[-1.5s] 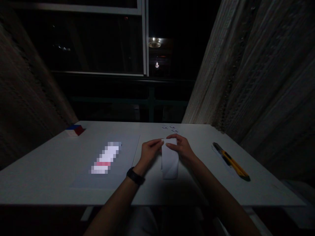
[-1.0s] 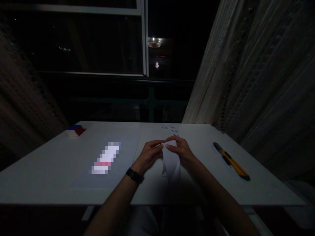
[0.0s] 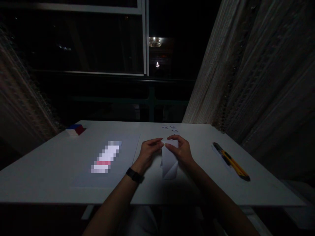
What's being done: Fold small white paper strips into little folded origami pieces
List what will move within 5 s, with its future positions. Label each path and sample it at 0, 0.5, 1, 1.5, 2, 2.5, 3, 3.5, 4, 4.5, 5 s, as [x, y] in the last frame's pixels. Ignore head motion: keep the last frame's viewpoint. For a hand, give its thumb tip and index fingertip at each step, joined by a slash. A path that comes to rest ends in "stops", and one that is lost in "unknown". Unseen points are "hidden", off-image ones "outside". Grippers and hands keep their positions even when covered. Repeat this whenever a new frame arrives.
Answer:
left hand: [164, 145]/[163, 139] [164, 149]/[164, 145] [163, 144]/[162, 139] [164, 141]/[163, 137] [163, 151]/[163, 146] [163, 152]/[163, 147] [163, 152]/[163, 148] [162, 151]/[161, 149] [162, 142]/[162, 151] [166, 145]/[162, 153] [165, 143]/[161, 151]
right hand: [166, 145]/[169, 140] [165, 149]/[167, 142] [166, 144]/[168, 138] [166, 142]/[168, 137] [166, 150]/[166, 141] [166, 150]/[166, 142] [166, 150]/[166, 142] [166, 151]/[166, 142] [167, 145]/[169, 138] [169, 143]/[171, 137] [174, 138]/[175, 135]

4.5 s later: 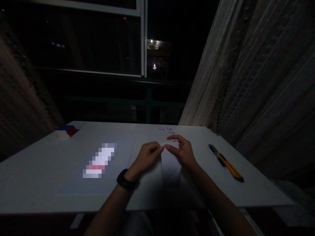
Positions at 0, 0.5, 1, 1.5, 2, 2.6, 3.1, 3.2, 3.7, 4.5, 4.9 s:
folded white paper: [171, 164] [169, 163] [169, 162] [165, 160] [164, 157] [162, 155] [162, 158] [163, 159] [161, 162] [163, 162] [164, 163]
left hand: [164, 148]/[159, 156] [163, 146]/[158, 155] [160, 145]/[157, 153] [158, 144]/[155, 151] [156, 143]/[153, 150] [153, 141]/[151, 150] [160, 146]/[156, 154] [160, 146]/[157, 155] [161, 149]/[155, 157] [161, 149]/[155, 158] [163, 150]/[155, 159]
right hand: [167, 146]/[168, 139] [172, 141]/[173, 138] [169, 140]/[170, 148] [167, 141]/[168, 149] [165, 145]/[166, 153] [165, 146]/[165, 152] [165, 147]/[167, 152] [165, 147]/[167, 152] [166, 147]/[171, 150] [166, 146]/[168, 153] [170, 141]/[170, 150]

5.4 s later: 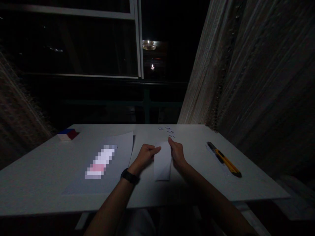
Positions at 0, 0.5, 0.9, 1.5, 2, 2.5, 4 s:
folded white paper: [162, 161] [159, 154] [158, 153] [157, 151] [156, 152] [163, 143] [156, 151]
left hand: [162, 149]/[155, 157] [155, 143]/[152, 151] [154, 142]/[151, 150] [156, 141]/[163, 143] [158, 143]/[163, 141] [155, 141]/[157, 138] [158, 142]/[163, 141]
right hand: [169, 139]/[170, 148] [162, 145]/[164, 154] [162, 147]/[163, 153] [163, 146]/[162, 151] [161, 147]/[160, 151] [169, 141]/[167, 145] [161, 147]/[160, 150]

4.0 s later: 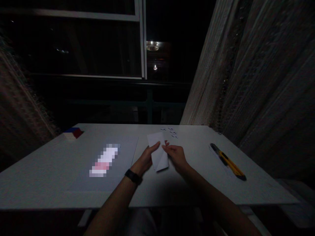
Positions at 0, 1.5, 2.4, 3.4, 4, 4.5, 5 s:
folded white paper: [158, 151] [162, 145] [161, 146] [158, 154] [157, 153] stops
left hand: [160, 143]/[166, 141] [157, 142]/[159, 142] [156, 142]/[157, 144] [158, 142]/[167, 143] [157, 142]/[165, 140] stops
right hand: [164, 147]/[163, 151] [168, 143]/[165, 147] [168, 143]/[166, 147] [164, 148]/[163, 151] [163, 149]/[162, 154] [161, 150]/[162, 157] [160, 150]/[161, 158]

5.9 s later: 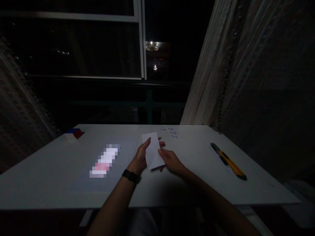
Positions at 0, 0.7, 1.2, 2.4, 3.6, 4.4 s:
folded white paper: [153, 151] [150, 149] [149, 147] [164, 171] [163, 164] [171, 167]
left hand: [151, 139]/[160, 138] [149, 138]/[157, 137] [146, 137]/[155, 135] [165, 165]/[164, 164] [163, 156]/[163, 157] [163, 160]/[164, 161]
right hand: [160, 151]/[157, 160] [158, 152]/[159, 161] [159, 152]/[161, 163] [168, 166]/[168, 167] [165, 155]/[166, 158] [172, 157]/[175, 160]

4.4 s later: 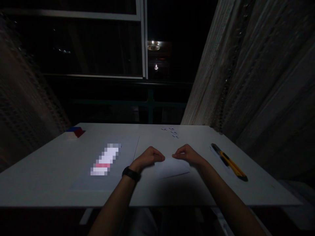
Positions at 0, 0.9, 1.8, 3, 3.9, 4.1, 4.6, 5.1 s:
folded white paper: [172, 167] [169, 162] [165, 158] [161, 150] [160, 158] [160, 158] [158, 156] [156, 154]
left hand: [164, 160]/[165, 161] [166, 154]/[164, 155] [165, 151]/[164, 152] [160, 146]/[161, 146] [157, 142]/[155, 150] [156, 141]/[154, 149] [153, 141]/[154, 145] [147, 140]/[149, 143]
right hand: [173, 157]/[176, 160] [173, 154]/[175, 158] [170, 149]/[171, 152] [167, 149]/[165, 148] [163, 151]/[165, 152] [164, 149]/[166, 153] [161, 152]/[163, 157] [160, 155]/[163, 161]

